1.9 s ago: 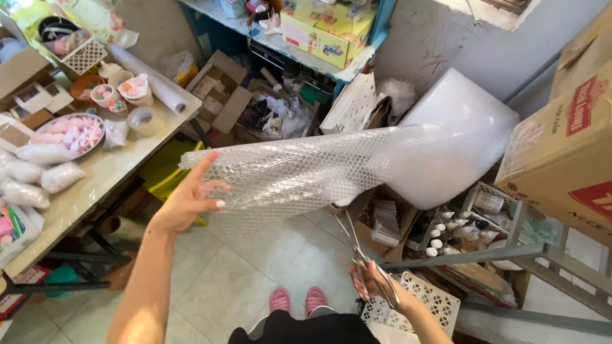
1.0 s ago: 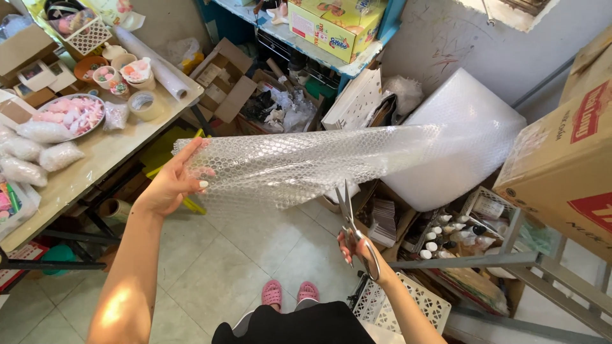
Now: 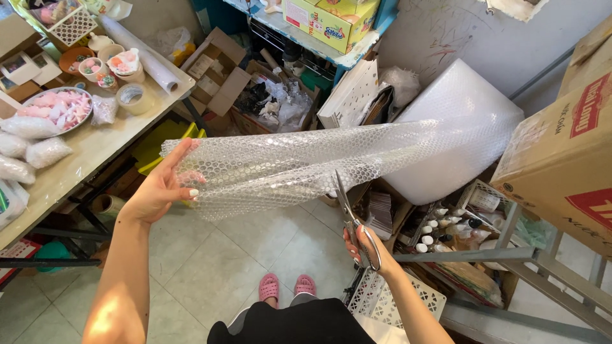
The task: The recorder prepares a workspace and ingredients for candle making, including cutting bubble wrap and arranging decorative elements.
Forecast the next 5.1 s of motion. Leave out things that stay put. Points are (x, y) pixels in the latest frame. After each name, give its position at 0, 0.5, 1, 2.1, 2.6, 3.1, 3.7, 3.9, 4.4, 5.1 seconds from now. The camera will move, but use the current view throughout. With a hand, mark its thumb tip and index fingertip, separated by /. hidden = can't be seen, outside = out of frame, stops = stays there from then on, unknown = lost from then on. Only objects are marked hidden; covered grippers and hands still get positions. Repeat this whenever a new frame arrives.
metal scissors: (353, 224) (362, 240) (362, 233) (369, 243) (362, 254) (367, 254) (365, 259) (363, 259) (346, 244) (343, 231)
sheet of bubble wrap: (256, 174) (258, 184) (261, 202) (267, 233) (268, 248) (275, 262) (280, 276) (279, 279) (272, 273) (284, 271)
left hand: (193, 196)/(193, 139) (198, 210)/(194, 152) (203, 234)/(199, 172) (218, 279)/(206, 216) (221, 298)/(209, 233) (228, 309)/(217, 243) (235, 328)/(229, 262) (237, 336)/(231, 268) (237, 336)/(232, 276) (243, 342)/(244, 277)
right hand: (361, 224)/(346, 239) (365, 239)/(360, 259) (372, 232)/(357, 253) (372, 242)/(375, 264) (373, 251)/(355, 275) (374, 250)/(372, 280) (374, 249)/(364, 289) (369, 247)/(370, 290) (350, 230)/(353, 267) (343, 212)/(345, 250)

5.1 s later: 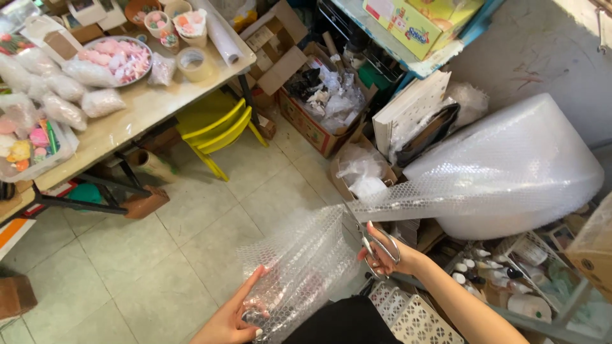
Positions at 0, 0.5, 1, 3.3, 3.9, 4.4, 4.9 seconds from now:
metal scissors: (369, 243) (382, 238) (399, 247) (225, 83) (239, 94) stops
sheet of bubble wrap: (301, 269) (294, 241) (290, 233) hidden hidden (123, 45) (107, 23)
left hand: (250, 330)/(261, 266) (240, 266)/(249, 214) (239, 252)/(255, 201) unknown
right hand: (372, 223)/(364, 260) (390, 227)/(377, 268) (403, 233)/(393, 275) (227, 89)/(234, 79) (8, 8)/outside outside outside

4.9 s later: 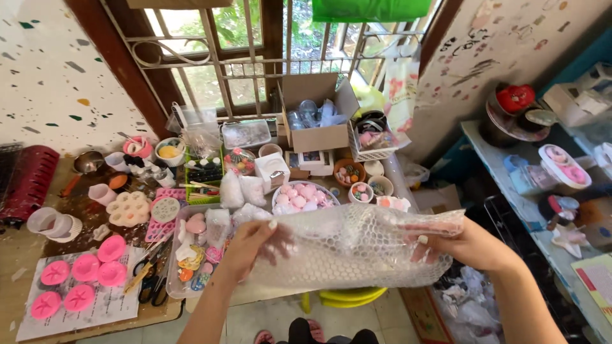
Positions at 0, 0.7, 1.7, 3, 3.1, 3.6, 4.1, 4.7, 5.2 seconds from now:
sheet of bubble wrap: (354, 248) (363, 228) (309, 225) (243, 223) (247, 223) (290, 222) (292, 234) (278, 225) (280, 225)
small succulent candle in a glass: hidden hidden hidden (363, 222) (363, 217) (338, 202) (276, 215) stops
left hand: (272, 225)/(287, 235) (268, 187)/(276, 180) (225, 200)/(246, 174) (233, 253)/(231, 229) (240, 249)/(238, 222) (276, 241)/(277, 205) (276, 250)/(280, 212) (268, 226)/(280, 198) (273, 245)/(287, 206)
right hand: (426, 248)/(401, 225) (458, 210)/(452, 207) (389, 206)/(396, 177) (352, 224)/(369, 230) (353, 220)/(371, 225) (330, 219)/(347, 190) (291, 237)/(288, 202) (289, 239)/(294, 203) (288, 237)/(286, 205)

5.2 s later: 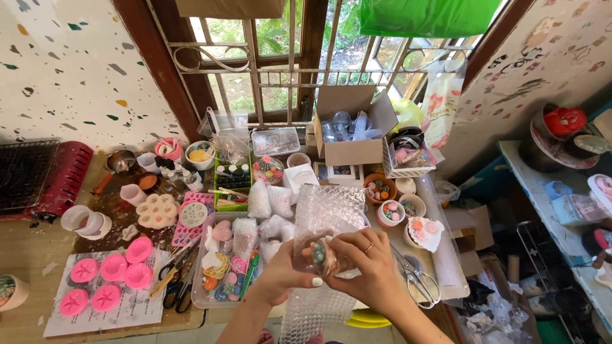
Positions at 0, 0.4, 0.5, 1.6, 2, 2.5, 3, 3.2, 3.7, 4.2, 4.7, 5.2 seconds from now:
sheet of bubble wrap: (322, 260) (325, 266) (327, 268) (321, 272) (321, 273) (321, 273) (318, 281) (318, 287) (329, 290) (326, 289) (337, 284) (336, 279)
small succulent candle in a glass: (321, 255) (322, 261) (323, 265) (320, 263) (324, 260) (318, 261) (317, 260) (309, 248) (321, 249) (327, 250) (340, 251) (344, 256)
left hand: (317, 285)/(328, 236) (312, 283)/(326, 241) (309, 286)/(327, 245) (302, 234)/(321, 240) (301, 234)/(313, 242) (320, 285)/(320, 246) (316, 283)/(319, 256) (317, 265)/(315, 244) (317, 262)/(321, 230) (317, 261)/(328, 230) (327, 275)/(323, 212) (323, 279)/(331, 238)
right hand: (331, 275)/(332, 243) (385, 222)/(392, 191) (400, 190)/(368, 198) (331, 287)/(331, 246) (334, 285)/(334, 245) (332, 286)/(328, 243) (341, 233)/(330, 222) (335, 252)/(325, 243) (337, 275)/(331, 260) (343, 290)/(341, 263) (354, 279)/(345, 236) (357, 282)/(356, 245)

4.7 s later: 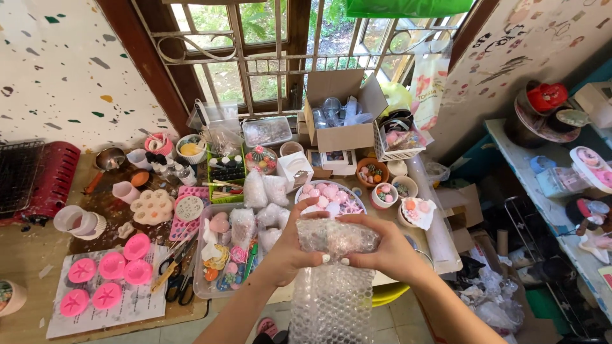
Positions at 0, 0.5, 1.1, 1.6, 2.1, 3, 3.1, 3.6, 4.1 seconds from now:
sheet of bubble wrap: (333, 269) (332, 265) (335, 271) (335, 275) (347, 275) (366, 270) (367, 273) (364, 267) (366, 249)
small succulent candle in a glass: (335, 237) (339, 243) (345, 255) (345, 260) (355, 257) (365, 254) (369, 257) (365, 260) (364, 244)
left hand: (323, 261)/(316, 200) (320, 265)/(325, 226) (324, 274)/(334, 224) (331, 286)/(335, 230) (343, 280)/(355, 251) (356, 281)/(344, 220) (341, 280)/(338, 230) (343, 271)/(349, 247) (345, 251)/(346, 229)
right hand: (349, 264)/(339, 223) (352, 266)/(350, 231) (357, 282)/(359, 248) (357, 290)/(354, 270) (381, 297)/(359, 279) (380, 274)/(381, 241) (385, 275)/(387, 242) (372, 285)/(382, 253) (368, 298)/(404, 245)

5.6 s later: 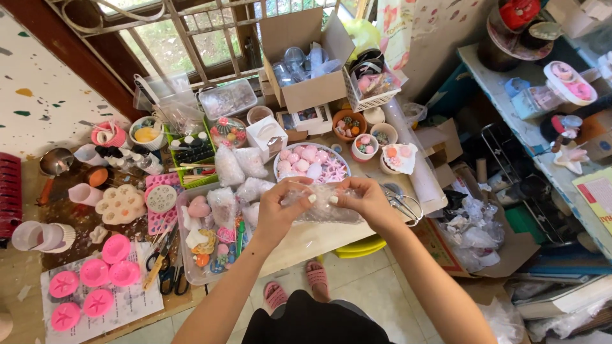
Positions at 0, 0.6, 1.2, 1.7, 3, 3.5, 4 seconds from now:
sheet of bubble wrap: (323, 204) (281, 212) (273, 220) (274, 220) (381, 239) (380, 242) (361, 233)
small succulent candle in a glass: (323, 204) (283, 212) (275, 220) (276, 220) (381, 241) (380, 244) (361, 233)
small strip of clear tape: (309, 245) (309, 245) (314, 241) (316, 258) (402, 232) hidden hidden
left hand: (311, 204)/(310, 195) (257, 210)/(255, 205) (240, 221)/(239, 216) (245, 221)/(244, 218) (354, 241)/(348, 234) (367, 254)/(361, 244) (373, 252)/(360, 210)
right hand: (335, 201)/(338, 195) (322, 242)/(321, 235) (328, 244)/(327, 240) (326, 247)/(323, 245) (385, 206)/(394, 194) (378, 205)/(378, 176) (364, 268)/(357, 215)

